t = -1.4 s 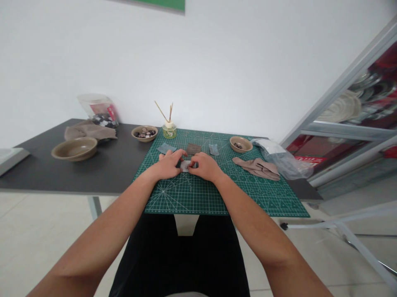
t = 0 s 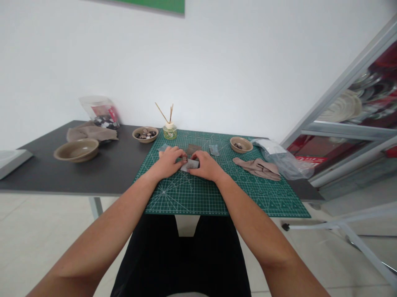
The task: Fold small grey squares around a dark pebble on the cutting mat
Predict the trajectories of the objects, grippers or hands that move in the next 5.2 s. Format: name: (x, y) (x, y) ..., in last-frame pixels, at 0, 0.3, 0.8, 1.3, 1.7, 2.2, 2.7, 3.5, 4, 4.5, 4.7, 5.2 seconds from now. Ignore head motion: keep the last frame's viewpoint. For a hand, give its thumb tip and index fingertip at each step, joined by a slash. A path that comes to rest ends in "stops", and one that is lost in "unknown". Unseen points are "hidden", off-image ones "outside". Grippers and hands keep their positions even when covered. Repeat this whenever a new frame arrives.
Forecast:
dark pebble: (184, 158) (176, 148) (177, 151) (174, 150) (174, 148) (168, 147) (173, 149) (173, 152) (176, 153) (176, 154) (176, 153) hidden
grey square sheet: (189, 165) (190, 160) (193, 159) (192, 155) (195, 152) hidden hidden (193, 150) (193, 150) (193, 150) (193, 150) (188, 152)
left hand: (184, 161)/(185, 160) (179, 151)/(176, 149) (179, 153)/(180, 151) (178, 153)/(178, 153) (176, 149)/(179, 151) (173, 147)/(170, 151) (174, 154)/(174, 151) (176, 156)/(173, 151) (175, 159)/(177, 154) (175, 161)/(177, 156) (176, 160)/(177, 156) (167, 153)/(168, 149)
right hand: (189, 170)/(191, 162) (191, 161)/(191, 157) (190, 161)/(189, 160) (194, 156)/(194, 154) (197, 152)/(197, 149) (191, 146)/(190, 145) (184, 154)/(182, 151) (178, 157)/(178, 157) (180, 161)/(182, 160) (180, 162)/(182, 162) (181, 161)/(183, 161) (185, 159)/(186, 154)

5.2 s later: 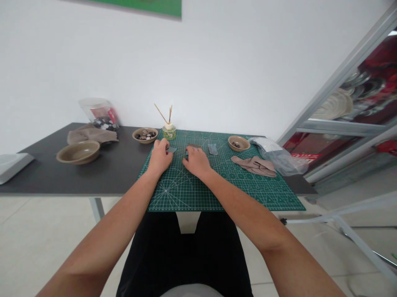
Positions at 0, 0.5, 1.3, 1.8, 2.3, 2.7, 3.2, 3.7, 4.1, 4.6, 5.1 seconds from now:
grey square sheet: (187, 152) (187, 150) (184, 143) (175, 155) (178, 152) stops
grey square sheet: (171, 149) (171, 149) (172, 151) (168, 150) (162, 148) stops
left hand: (168, 153)/(169, 149) (172, 153)/(168, 150) (174, 156)/(173, 153) (171, 155)/(165, 151) (167, 152)/(159, 146) stops
right hand: (185, 158)/(186, 153) (187, 152)/(189, 149) (189, 141)/(188, 139) (176, 160)/(178, 157) (178, 158)/(182, 148) (174, 156)/(176, 151) (176, 154)/(183, 149) (183, 153)/(185, 145) (189, 151)/(192, 146) (208, 148)/(206, 145) (195, 151)/(196, 142)

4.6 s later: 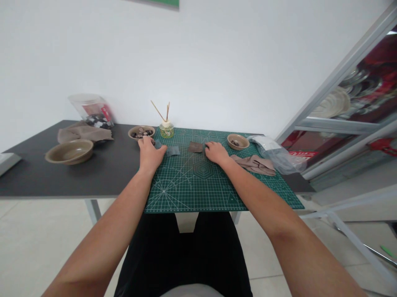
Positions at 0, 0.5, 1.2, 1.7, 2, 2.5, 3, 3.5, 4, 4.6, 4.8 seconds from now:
dark pebble: hidden hidden hidden hidden (162, 145) (171, 148) (180, 152) stops
grey square sheet: (158, 144) (158, 145) (158, 145) (163, 145) (175, 146) (184, 161) (189, 155) (186, 154) stops
left hand: (164, 147)/(154, 143) (164, 148)/(155, 143) (165, 147)/(155, 144) (167, 148)/(160, 145) (173, 146)/(165, 145) (174, 149)/(174, 151) (184, 156)/(182, 155) stops
right hand: (206, 147)/(205, 144) (194, 150)/(194, 141) (188, 153)/(185, 145) (176, 153)/(176, 141) (177, 151)/(178, 151) (186, 163)/(185, 152) (188, 157)/(186, 156) (188, 155)/(183, 148) stops

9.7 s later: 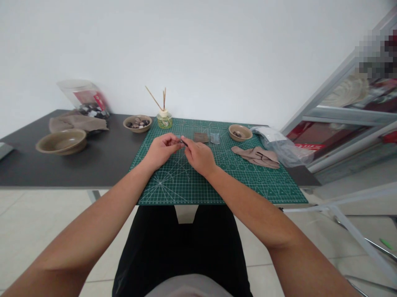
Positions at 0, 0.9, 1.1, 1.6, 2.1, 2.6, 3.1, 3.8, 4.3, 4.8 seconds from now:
grey square sheet: (184, 144) (184, 145) (182, 146) (183, 145) (184, 145) (181, 146) (182, 146) (187, 150) (185, 157) (185, 158)
left hand: (183, 146)/(179, 145) (184, 147)/(178, 145) (184, 148)/(179, 146) (184, 146)/(177, 145) (183, 144)/(176, 144) (182, 148)/(179, 147) (182, 147)/(178, 145) (180, 141)/(176, 137) (183, 148)/(180, 146) (183, 152)/(183, 147)
right hand: (186, 148)/(181, 138) (188, 150)/(181, 141) (187, 150)/(180, 141) (187, 149)/(181, 140) (187, 150)/(181, 141) (186, 150)/(178, 141) (187, 149)/(179, 140) (187, 149)/(188, 138) (185, 148)/(185, 142) (185, 151)/(185, 148)

